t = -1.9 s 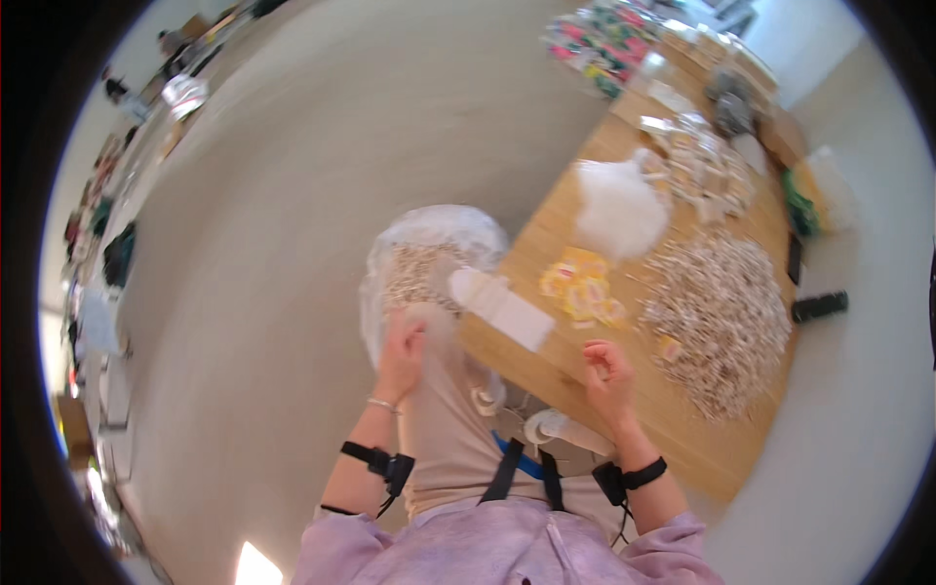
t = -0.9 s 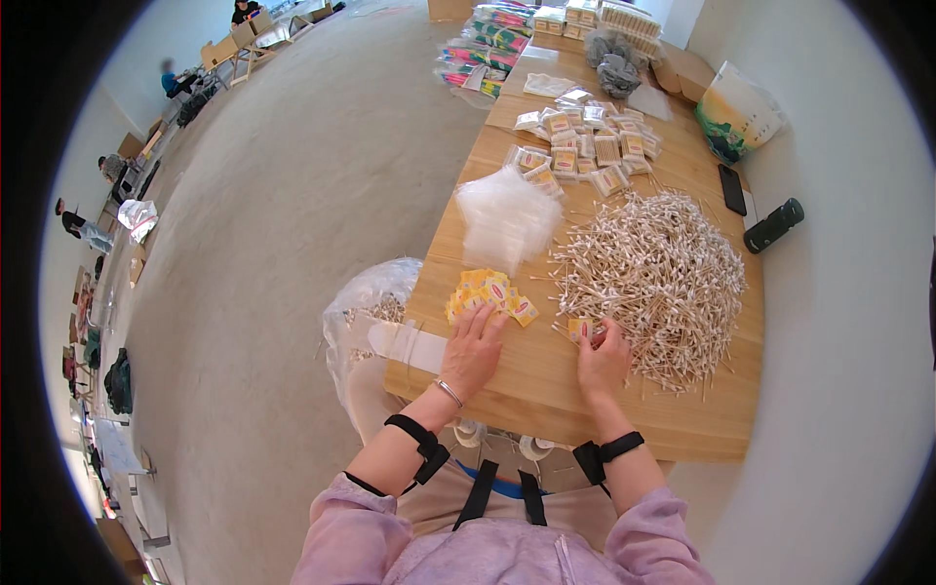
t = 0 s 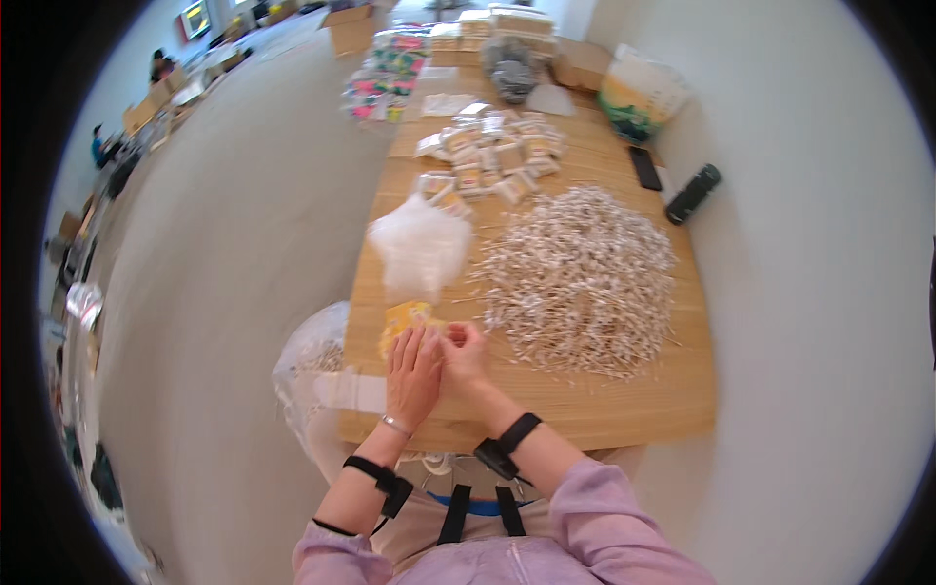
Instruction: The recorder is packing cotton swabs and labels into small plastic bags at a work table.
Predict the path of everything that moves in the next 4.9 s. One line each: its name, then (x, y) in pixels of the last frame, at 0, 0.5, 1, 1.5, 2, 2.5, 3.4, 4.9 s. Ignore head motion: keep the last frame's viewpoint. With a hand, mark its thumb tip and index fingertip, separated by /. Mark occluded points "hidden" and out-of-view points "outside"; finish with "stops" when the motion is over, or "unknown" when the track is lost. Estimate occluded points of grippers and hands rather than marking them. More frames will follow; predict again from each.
bunch of cotton swabs: hidden hidden hidden (485, 378) (487, 393) (486, 390) (491, 390) (467, 390)
left hand: (434, 364)/(428, 332) (443, 359)/(444, 336) (486, 375)/(491, 360) (480, 383)/(479, 377) (479, 358)/(475, 341) (479, 390)/(481, 382) (476, 389)/(477, 381) (437, 371)/(440, 355)
right hand: (438, 334)/(449, 327) (565, 351)/(581, 324) (511, 379)/(516, 344) (530, 362)/(533, 341) (531, 366)/(533, 356) (531, 364)/(533, 359) (511, 354)/(516, 348) (478, 398)/(489, 364)

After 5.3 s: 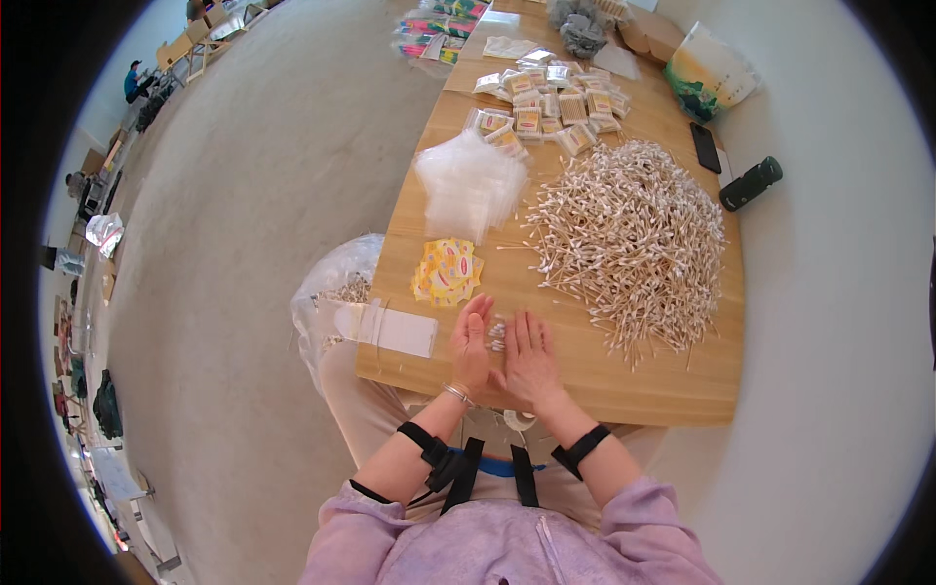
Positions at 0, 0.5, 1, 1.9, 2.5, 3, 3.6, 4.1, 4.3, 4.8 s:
bunch of cotton swabs: (497, 336) (531, 336) (527, 331) (516, 333) (516, 331) (514, 330) (509, 328) stops
left hand: (470, 312)/(480, 296) (531, 370)/(524, 316) (518, 316)/(506, 289) (477, 307)/(491, 289) (475, 304)/(492, 288) (503, 348)/(499, 318) (521, 392)/(510, 344) (527, 387)/(512, 336) (527, 380)/(512, 333) (530, 371)/(512, 328)
right hand: (492, 369)/(513, 318) (575, 324)/(588, 298) (552, 320)/(555, 297) (558, 315)/(545, 297) (513, 351)/(538, 306) (496, 371)/(528, 314) unknown

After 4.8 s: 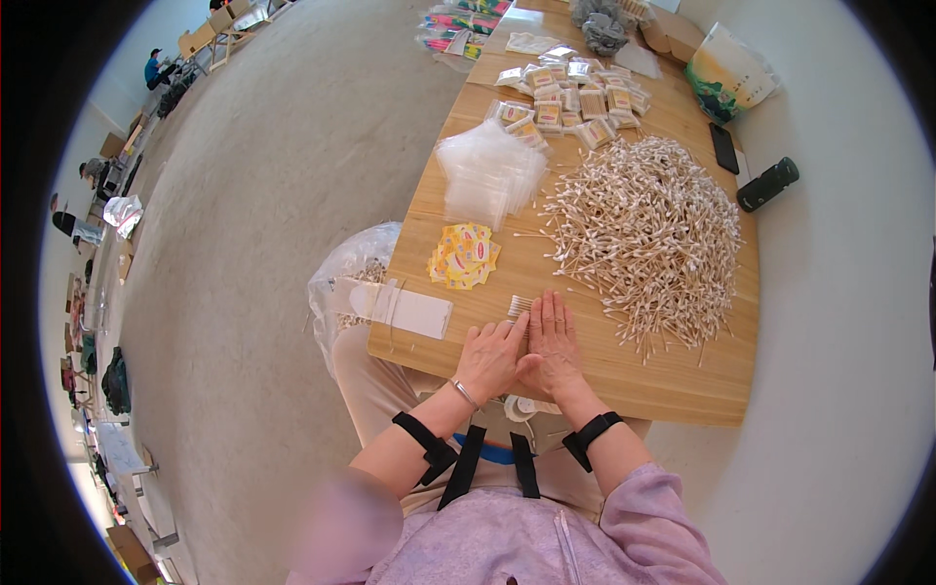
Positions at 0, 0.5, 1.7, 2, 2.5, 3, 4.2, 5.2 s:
bunch of cotton swabs: (521, 310) (522, 309) (505, 325) (471, 321) (438, 314) (427, 312) (403, 306) (376, 301)
left hand: (540, 358)/(524, 315) (526, 344)/(525, 307) (495, 342)/(497, 313) (440, 305)/(443, 285) (413, 294)/(425, 279) (404, 289)/(417, 274) (373, 318)/(383, 282) (359, 299)/(346, 267)
right hand: (522, 351)/(540, 300) (521, 348)/(541, 300) (487, 359)/(517, 312) (454, 353)/(491, 307) (427, 344)/(455, 302) unknown

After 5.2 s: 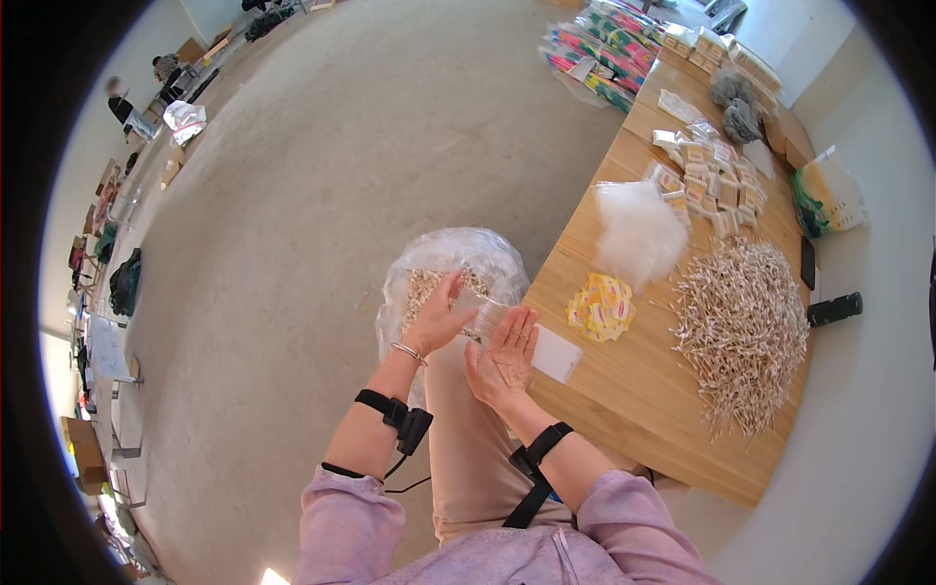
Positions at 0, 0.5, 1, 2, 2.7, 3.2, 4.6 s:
small clear plastic bag: (475, 309) (486, 318) (500, 322) (504, 322) (502, 321) (508, 323) (481, 315)
small yellow label: hidden hidden (620, 310) (521, 332) (505, 323) (508, 321) (483, 313)
left hand: (472, 311)/(466, 273) (493, 302)/(489, 314) (492, 302)/(487, 312) (493, 301)/(487, 311) (492, 300)/(488, 310) (494, 300)/(489, 312) (471, 290)/(467, 298)
right hand: (471, 348)/(518, 310) (481, 341)/(516, 303) (614, 311)/(627, 312) (526, 332)/(529, 343) (513, 323)/(519, 332) (517, 353)/(526, 343) (534, 357)/(559, 327)

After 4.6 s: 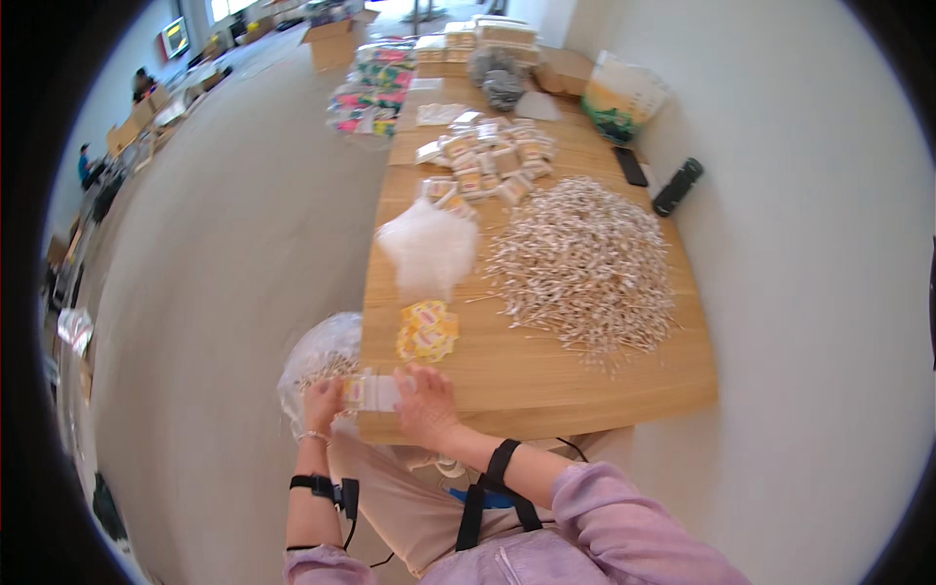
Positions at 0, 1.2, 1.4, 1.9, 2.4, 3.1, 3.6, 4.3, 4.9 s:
left hand: (334, 377)/(336, 385) (504, 376)/(498, 345) (504, 377)/(498, 347) (507, 377)/(498, 346) (478, 354)/(483, 335) (436, 340)/(438, 317) (481, 370)/(484, 361) (490, 382)/(490, 370) (483, 376)/(482, 364)
right hand: (402, 405)/(406, 369) (568, 334)/(567, 307) (584, 314)/(600, 288) (589, 290)/(596, 266) (533, 367)/(534, 352) (546, 351)/(548, 329) (546, 344)/(548, 332) (497, 357)/(493, 345) (539, 356)/(530, 342)

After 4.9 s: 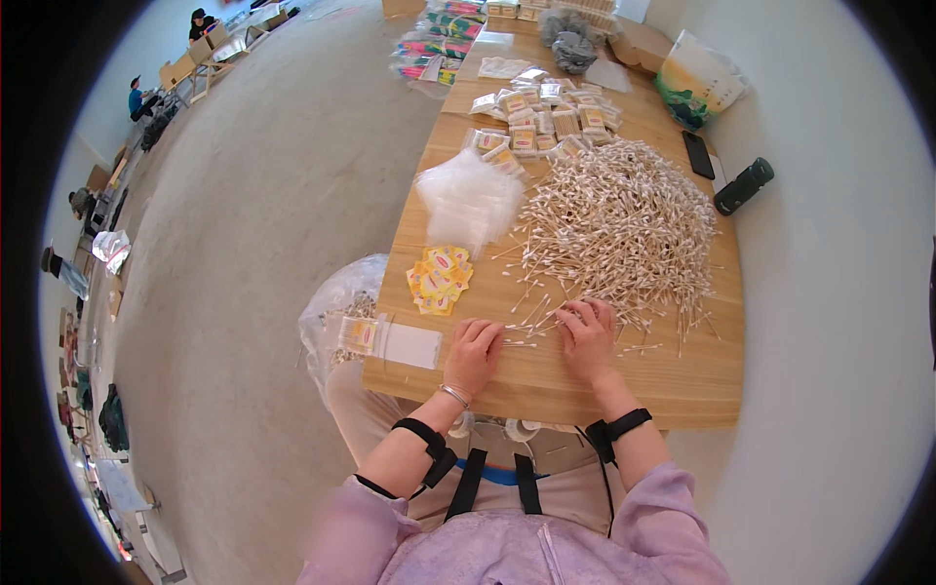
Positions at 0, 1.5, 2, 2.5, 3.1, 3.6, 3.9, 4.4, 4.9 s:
bunch of cotton swabs: (518, 336) (523, 341) (524, 331) (520, 332) (510, 332) (519, 316) (514, 327) (506, 347) (506, 347)
left hand: (500, 340)/(501, 328) (504, 349)/(514, 340) (504, 314)/(504, 298) (496, 322)/(494, 317) (504, 347)/(500, 318) (529, 344)/(513, 297) unknown
right hand: (563, 331)/(557, 314) (545, 306)/(546, 302) (551, 329)/(550, 315) (558, 323)/(561, 321) (526, 327)/(533, 303) (548, 323)/(549, 302) (544, 314)/(546, 301) (537, 286)/(546, 284) (574, 280)/(573, 282)

